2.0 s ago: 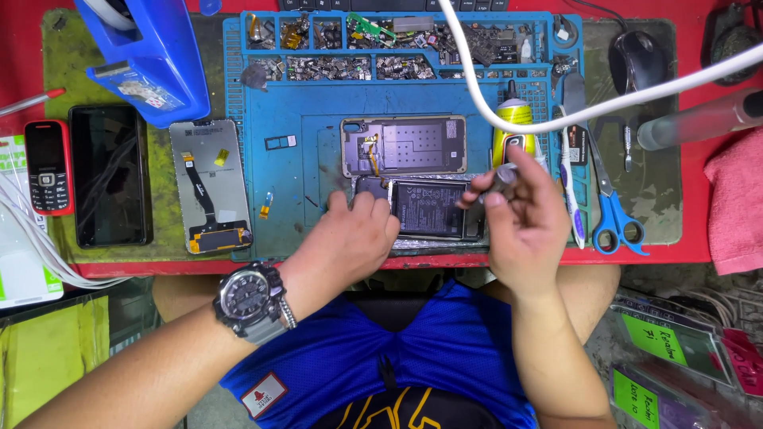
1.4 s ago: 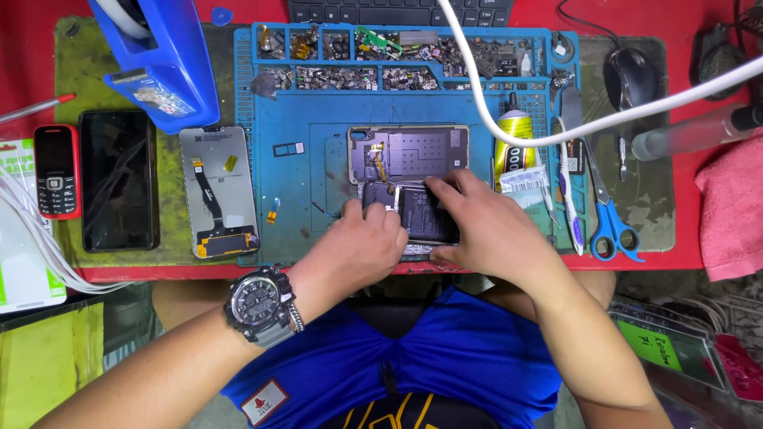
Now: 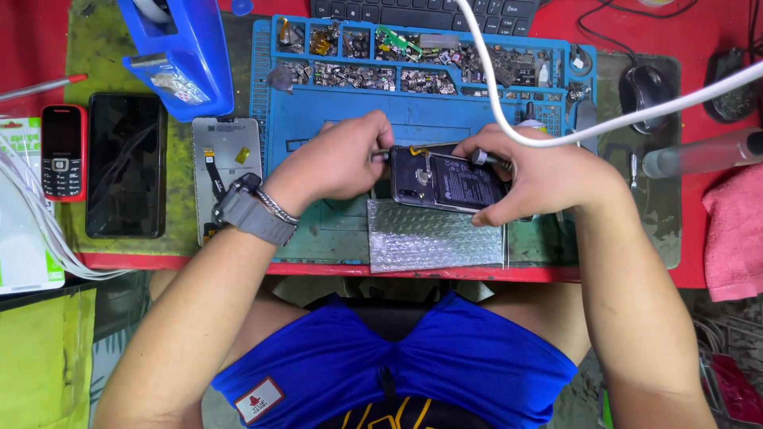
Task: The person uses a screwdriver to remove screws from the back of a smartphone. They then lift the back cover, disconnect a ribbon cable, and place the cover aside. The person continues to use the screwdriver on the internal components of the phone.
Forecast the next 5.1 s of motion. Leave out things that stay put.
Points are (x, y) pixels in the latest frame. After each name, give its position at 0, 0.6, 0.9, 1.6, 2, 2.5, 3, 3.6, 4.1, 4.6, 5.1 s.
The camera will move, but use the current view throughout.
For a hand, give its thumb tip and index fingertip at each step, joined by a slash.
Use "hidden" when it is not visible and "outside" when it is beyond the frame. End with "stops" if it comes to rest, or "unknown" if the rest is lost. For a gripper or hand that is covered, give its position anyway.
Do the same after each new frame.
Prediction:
opened smartphone body with battery: (448, 181) (496, 109) (467, 137) (424, 229) (421, 230) (427, 221) (425, 228) (429, 230) (430, 229) (429, 231) (423, 232)
smartphone back cover: (417, 147) (475, 26) (453, 64) (414, 166) stops
gray precision screwdriver: (489, 158) (570, 78) (535, 114) (481, 185) (457, 216) (444, 236) (469, 212) (472, 212) (474, 209) (467, 207) (456, 206)
left hand: (381, 171)/(383, 153) (393, 30)/(394, 15) (376, 75)/(370, 59) (365, 167)/(368, 154) (386, 268)/(387, 238) (383, 257)/(386, 252) (397, 262)/(394, 264) (395, 257)/(385, 248) (391, 237)/(389, 232) (398, 236)/(405, 237) (398, 228)/(404, 228)
right hand: (478, 221)/(459, 158) (532, 182)/(502, 72) (513, 199)/(478, 108) (446, 271)/(433, 197) (448, 234)/(431, 187) (441, 244)/(447, 228) (484, 204)/(501, 179) (485, 205)/(501, 179) (484, 204)/(501, 179) (462, 216)/(479, 191) (453, 213)/(469, 188)

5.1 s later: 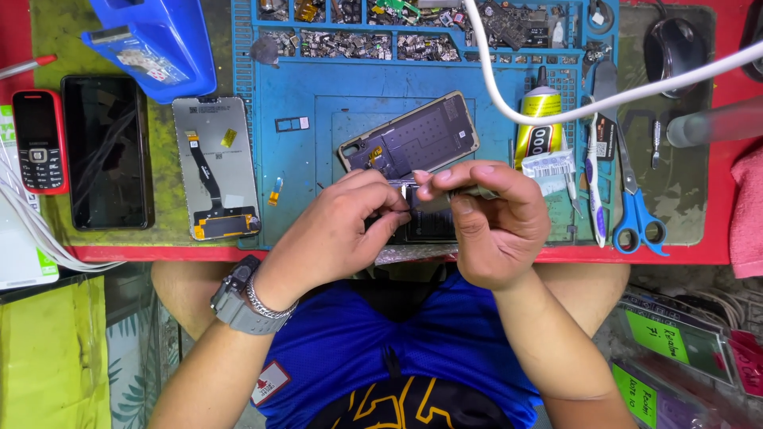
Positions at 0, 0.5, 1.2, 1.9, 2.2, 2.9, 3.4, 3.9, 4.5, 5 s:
gray precision screwdriver: (463, 191) (469, 174) (444, 172) (453, 157) (449, 159) (492, 160) (507, 173) (456, 195) (427, 175) (402, 185)
left hand: (399, 215)/(406, 214) (376, 240)/(387, 225) (383, 251)/(385, 244) (378, 245)/(389, 241) (382, 253)/(392, 245) (407, 162)/(399, 180) (419, 173)/(406, 162) (406, 203)/(392, 193) (383, 200)/(385, 195) (374, 216)/(381, 192)
right hand: (459, 199)/(477, 171) (465, 185)/(513, 135) (443, 184)/(482, 142) (453, 165)/(490, 122) (451, 167)/(484, 123) (480, 169)/(528, 134) (495, 184)/(562, 147) (440, 208)/(488, 166) (417, 181)/(426, 148) (415, 188)/(410, 170)

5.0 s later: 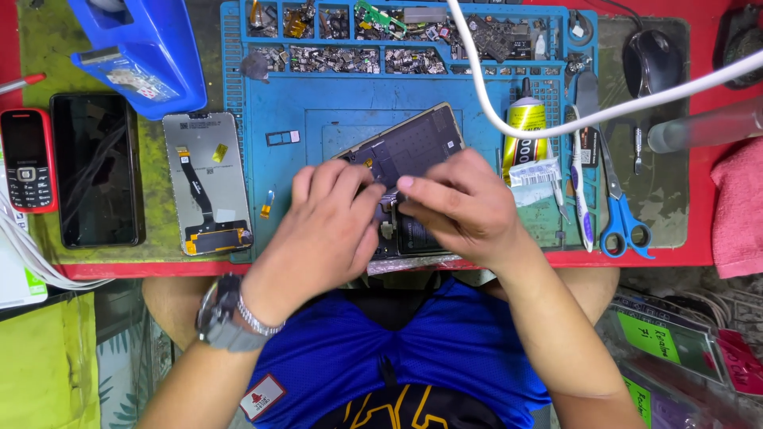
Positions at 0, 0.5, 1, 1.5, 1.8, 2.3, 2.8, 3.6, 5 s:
opened smartphone body with battery: (409, 231) (409, 232) (409, 234) (407, 225) (435, 226) (431, 224) stops
gray precision screwdriver: (393, 198) (387, 208) (467, 180) (545, 152) (591, 136) (632, 167) stops
thin metal pry tool: (509, 219) (509, 219) (509, 219) (509, 219) (509, 219) (509, 219) (520, 232) (537, 254) (495, 249)
left hand: (367, 227)/(373, 203) (401, 278)/(394, 243) (403, 284)/(398, 229) (402, 283)/(404, 235) (403, 280)/(405, 231) (390, 262)/(402, 227) (431, 274)/(433, 242) (494, 258)/(487, 227) (498, 252)/(487, 231)
right hand: (407, 200)/(400, 183) (399, 204)/(368, 193) (393, 213)/(382, 180) (409, 209)/(380, 192) (537, 165)/(613, 100) (536, 215)/(535, 211) (570, 230)/(570, 229) (538, 292)/(551, 254) (503, 300)/(504, 269)

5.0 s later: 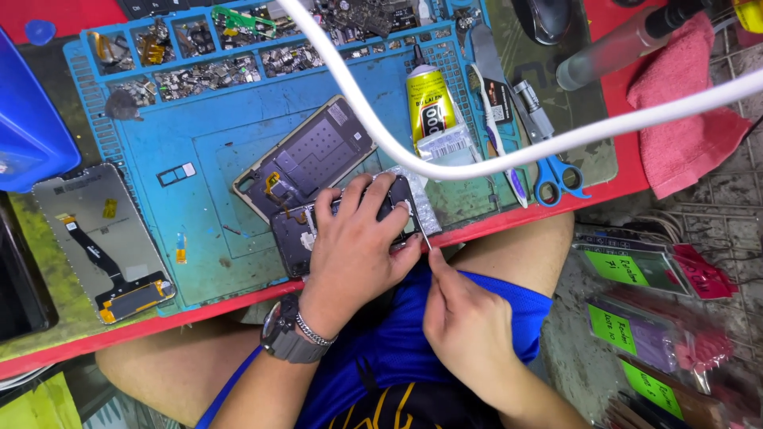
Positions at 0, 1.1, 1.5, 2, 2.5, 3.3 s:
thin metal pry tool: (422, 231) (413, 192) (416, 177) (372, 185) (420, 192) (412, 195)
left hand: (416, 237)/(400, 219) (409, 238)/(397, 212) (402, 241)/(397, 211) (403, 243)/(396, 212) (405, 245)/(398, 212) (406, 249)/(398, 219)
right hand: (440, 281)/(433, 250) (448, 216)/(433, 204) (453, 177)/(433, 175) (412, 190)/(396, 192) (458, 203)/(445, 197) (443, 200)/(422, 194)

